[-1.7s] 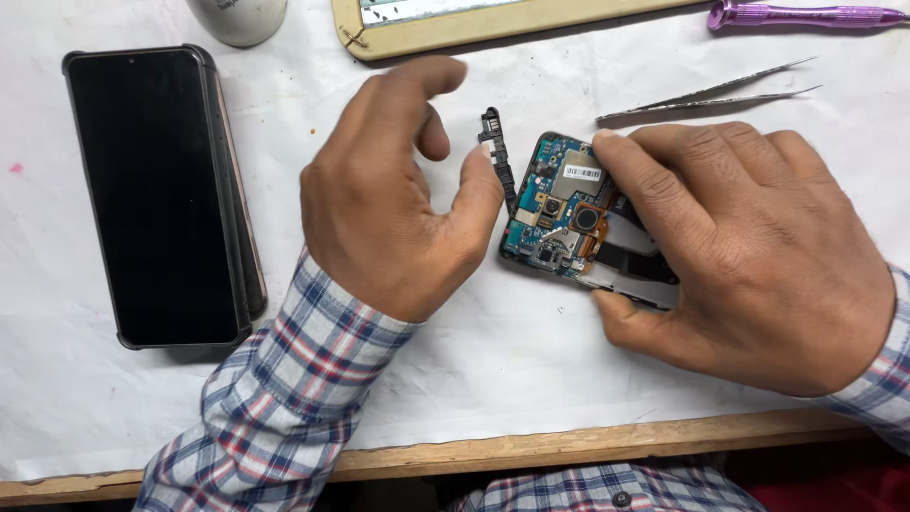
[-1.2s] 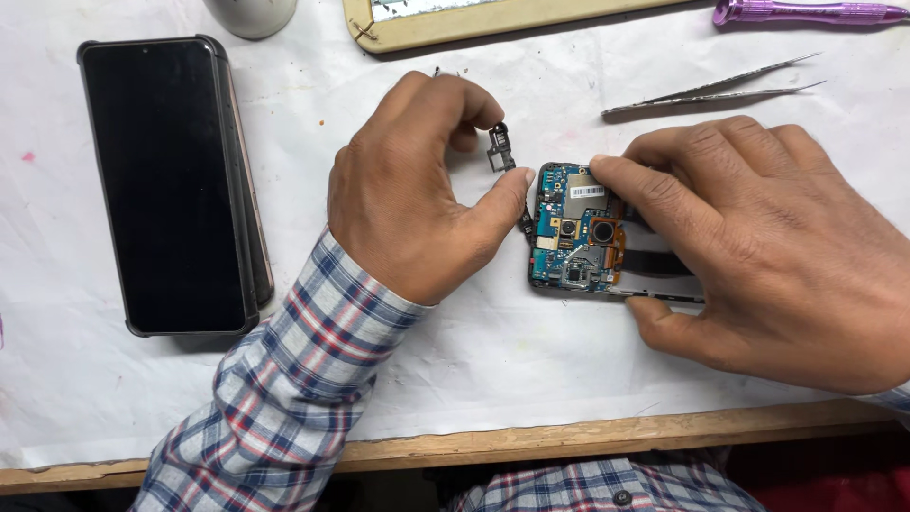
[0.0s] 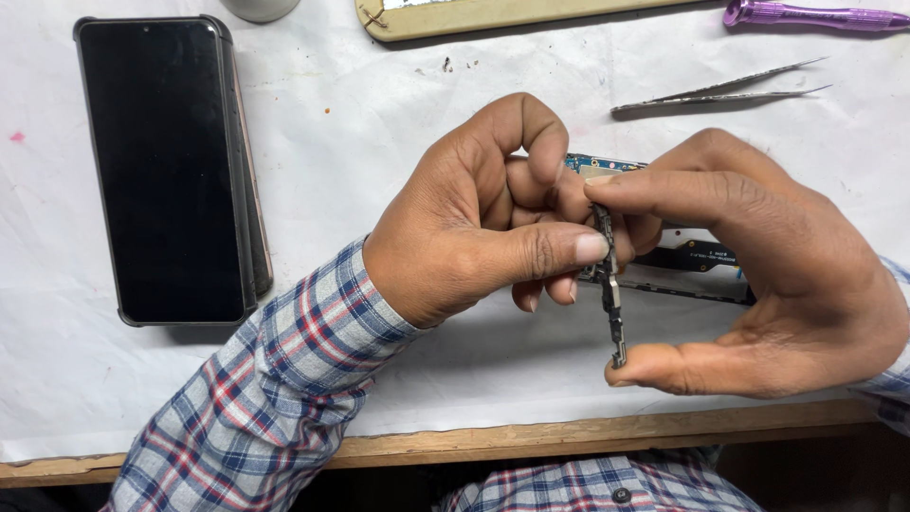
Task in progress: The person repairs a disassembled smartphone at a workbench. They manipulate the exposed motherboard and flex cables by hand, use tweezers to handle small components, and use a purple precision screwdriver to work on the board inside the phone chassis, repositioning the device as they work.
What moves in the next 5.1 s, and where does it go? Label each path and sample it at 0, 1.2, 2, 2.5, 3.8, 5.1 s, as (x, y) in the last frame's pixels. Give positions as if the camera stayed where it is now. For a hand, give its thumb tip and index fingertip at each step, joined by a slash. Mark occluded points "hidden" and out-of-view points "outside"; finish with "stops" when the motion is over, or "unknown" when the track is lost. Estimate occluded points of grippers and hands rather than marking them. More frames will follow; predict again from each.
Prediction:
opened smartphone chassis with motherboard: (675, 245) (638, 218) (525, 155) (521, 134) (705, 83) (771, 91)
narrow black plastic bracket: (610, 282) (555, 206) (459, 145) (452, 129) (602, 85) (666, 60)
left hand: (589, 238)/(555, 176) (505, 198)/(510, 166) (450, 161)/(437, 106) (448, 148)/(439, 94) (606, 155)/(609, 18) (663, 80)/(653, 43)
right hand: (627, 378)/(604, 182) (569, 272)/(565, 138) (481, 219)/(466, 97) (485, 212)/(462, 64) (654, 181)/(632, 30) (699, 186)/(691, 40)

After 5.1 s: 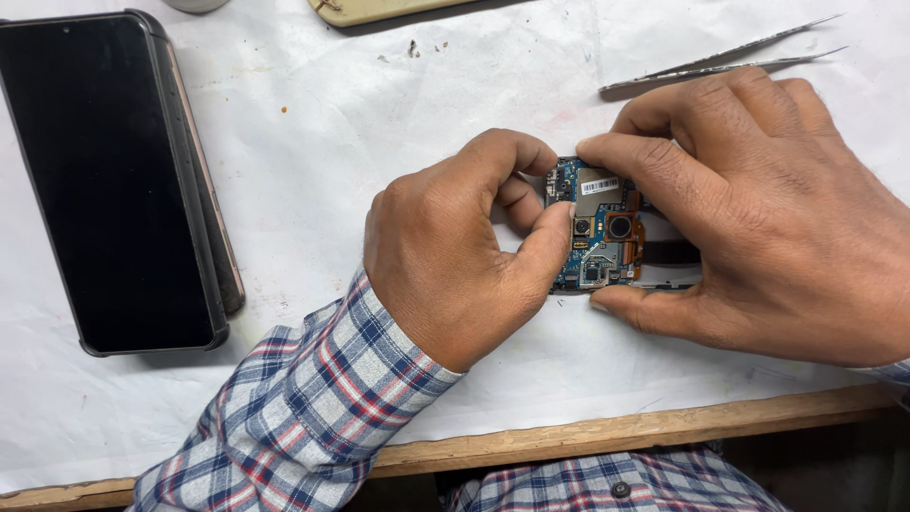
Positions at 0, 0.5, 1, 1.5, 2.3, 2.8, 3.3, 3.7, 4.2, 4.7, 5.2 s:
opened smartphone chassis with motherboard: (671, 232) (681, 216) (675, 232) (672, 236) (684, 247) (658, 251) (646, 255) (640, 253) (641, 247) (655, 250) (643, 241)
narrow black plastic bracket: (555, 196) (565, 183) (561, 194) (560, 197) (556, 215) (543, 205) (537, 271) (536, 270) (532, 215) (548, 238) (542, 234)
left hand: (555, 213)/(543, 170) (570, 195)/(561, 146) (562, 205)/(558, 161) (560, 212)/(556, 164) (562, 231)/(551, 184) (538, 216)/(531, 177) (527, 207)/(522, 191) (532, 209)/(527, 186) (532, 225)/(528, 177) (544, 262)/(542, 168) (540, 265)/(539, 177)
right hand: (614, 301)/(594, 153) (625, 287)/(604, 139) (620, 300)/(601, 154) (620, 302)/(599, 159) (630, 311)/(609, 166) (612, 312)/(585, 168) (599, 317)/(577, 172) (593, 317)/(571, 171) (594, 311)/(568, 166) (607, 314)/(586, 169) (601, 303)/(573, 165)

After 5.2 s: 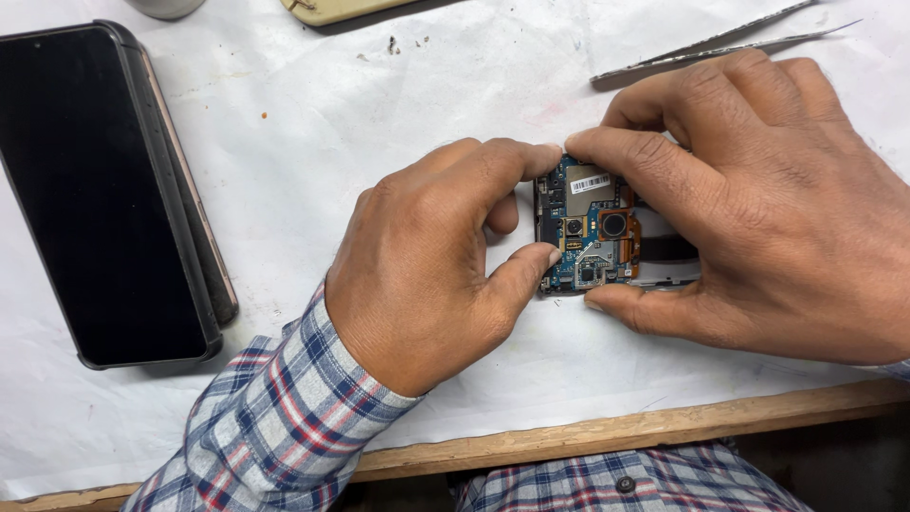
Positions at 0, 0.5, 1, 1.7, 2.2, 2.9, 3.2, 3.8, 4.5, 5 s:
opened smartphone chassis with motherboard: (663, 230) (663, 238) (659, 236) (663, 238) (663, 242) (668, 244) (668, 244) (711, 178) (671, 182) (703, 297)
narrow black plastic bracket: (549, 225) (551, 234) (545, 234) (550, 237) (554, 243) (581, 249) (760, 198) stops
left hand: (547, 259)/(545, 161) (544, 264)/(548, 167) (543, 269)/(543, 165) (547, 296)/(545, 169) (554, 300)/(549, 178) (549, 265)/(539, 172) (522, 244)/(524, 164) (560, 241)/(578, 276) (586, 200)/(593, 201) (638, 275)/(639, 273)
right hand: (614, 299)/(583, 147) (610, 306)/(581, 152) (606, 301)/(578, 149) (606, 304)/(579, 152) (606, 302)/(579, 156) (608, 296)/(589, 152) (607, 297)/(592, 156) (658, 270)/(691, 49) (637, 236)/(715, 16) (692, 230)/(667, 206)

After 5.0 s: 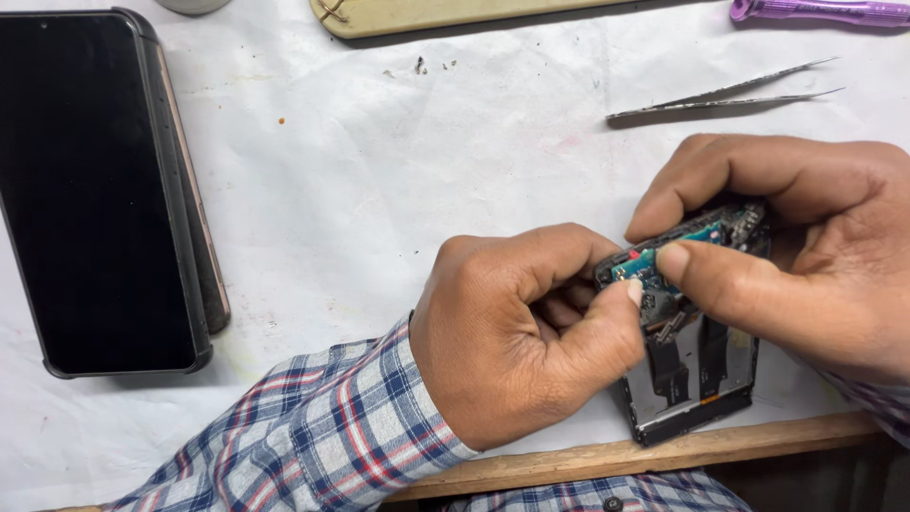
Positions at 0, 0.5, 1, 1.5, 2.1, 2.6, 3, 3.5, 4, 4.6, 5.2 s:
opened smartphone chassis with motherboard: (687, 324) (691, 343) (693, 338) (687, 331) (676, 317) (666, 327) (660, 339) (657, 329) (644, 311) (642, 308) (646, 315)
narrow black plastic bracket: (742, 230) (742, 230) (742, 230) (742, 230) (742, 230) (742, 230) (742, 230) (742, 230) (668, 258) (635, 217) (630, 208)
left hand: (634, 301)/(631, 299) (633, 316)/(631, 321) (621, 321)/(630, 309) (628, 323)/(621, 325) (612, 309)/(606, 313) (614, 293)/(596, 307) (616, 281)/(597, 313) (605, 273)/(604, 274) (591, 268)/(592, 231) (607, 283)/(601, 207) (599, 249)/(614, 210)
right hand: (676, 261)/(655, 238) (671, 281)/(665, 269) (670, 270)/(662, 260) (692, 249)/(652, 223) (713, 246)/(651, 214) (696, 262)/(647, 230) (659, 269)/(642, 262) (675, 260)/(632, 181) (702, 257)/(677, 189) (687, 211)/(689, 172) (683, 214)/(682, 177)

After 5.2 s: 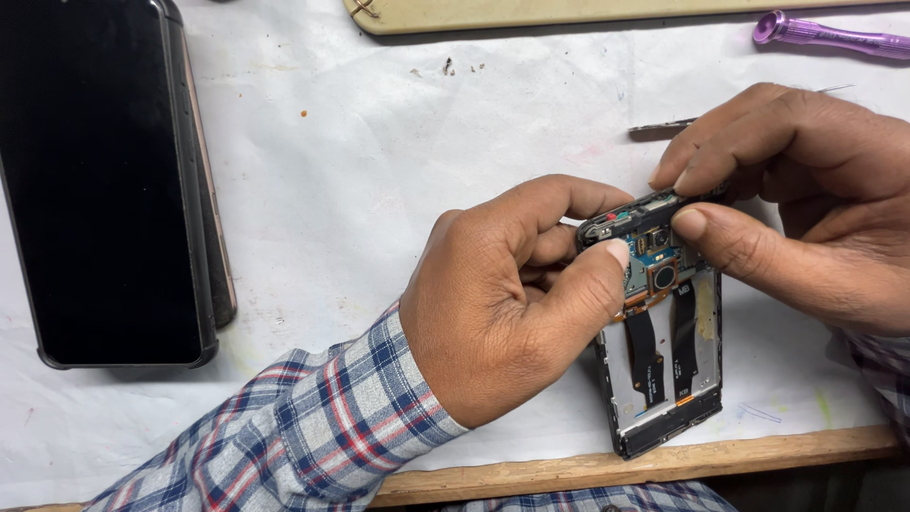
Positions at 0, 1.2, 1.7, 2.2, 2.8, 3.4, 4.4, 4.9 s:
opened smartphone chassis with motherboard: (654, 324) (841, 419) (816, 399) (808, 392) (792, 379) (682, 371) (698, 203) (685, 222)
narrow black plastic bracket: (643, 218) outside outside outside outside (741, 320) (589, 194) (580, 242)
left hand: (614, 257)/(626, 218) outside/(871, 431) (813, 505)/(856, 436) (798, 498)/(856, 442) (771, 479)/(820, 422) (711, 347)/(684, 316) (579, 209)/(563, 134) (563, 312)/(558, 144)
right hand: (691, 225)/(692, 189) (871, 442)/outside (847, 450)/outside (843, 443)/outside outside (781, 292)/(741, 275) (663, 292)/(745, 101) (663, 308)/(712, 131)

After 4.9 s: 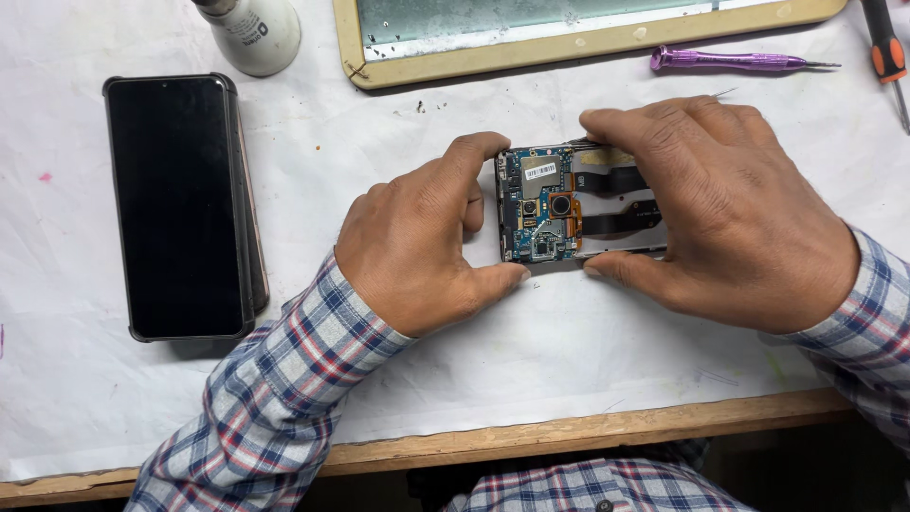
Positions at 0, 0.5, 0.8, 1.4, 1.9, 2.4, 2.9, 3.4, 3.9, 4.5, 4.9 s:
purple precision screwdriver: (742, 61) (742, 61) (732, 74) (698, 38) (668, 7) outside outside outside (645, 49) (645, 59) (647, 70)
tiny screw: hidden hidden hidden hidden hidden hidden (392, 14) (446, 30) (494, 109) (491, 119) (495, 130)
left hand: (515, 277)/(497, 144) (527, 287)/(500, 146) (525, 285)/(502, 157) (538, 280)/(495, 155) (542, 211)/(484, 196) (531, 207)/(481, 206) (529, 208)/(482, 208) (481, 135)/(463, 143) (472, 134)/(490, 103) (467, 130)/(490, 123) (475, 139)/(494, 134)
right hand: (601, 270)/(594, 118) (715, 82)/(719, 41) (744, 72)/(745, 62) (759, 60)/(773, 57) (693, 29)/(701, 30) outside outside outside/(622, 8) (663, 97)/(647, 100) (678, 95)/(655, 95) (690, 103)/(663, 104)

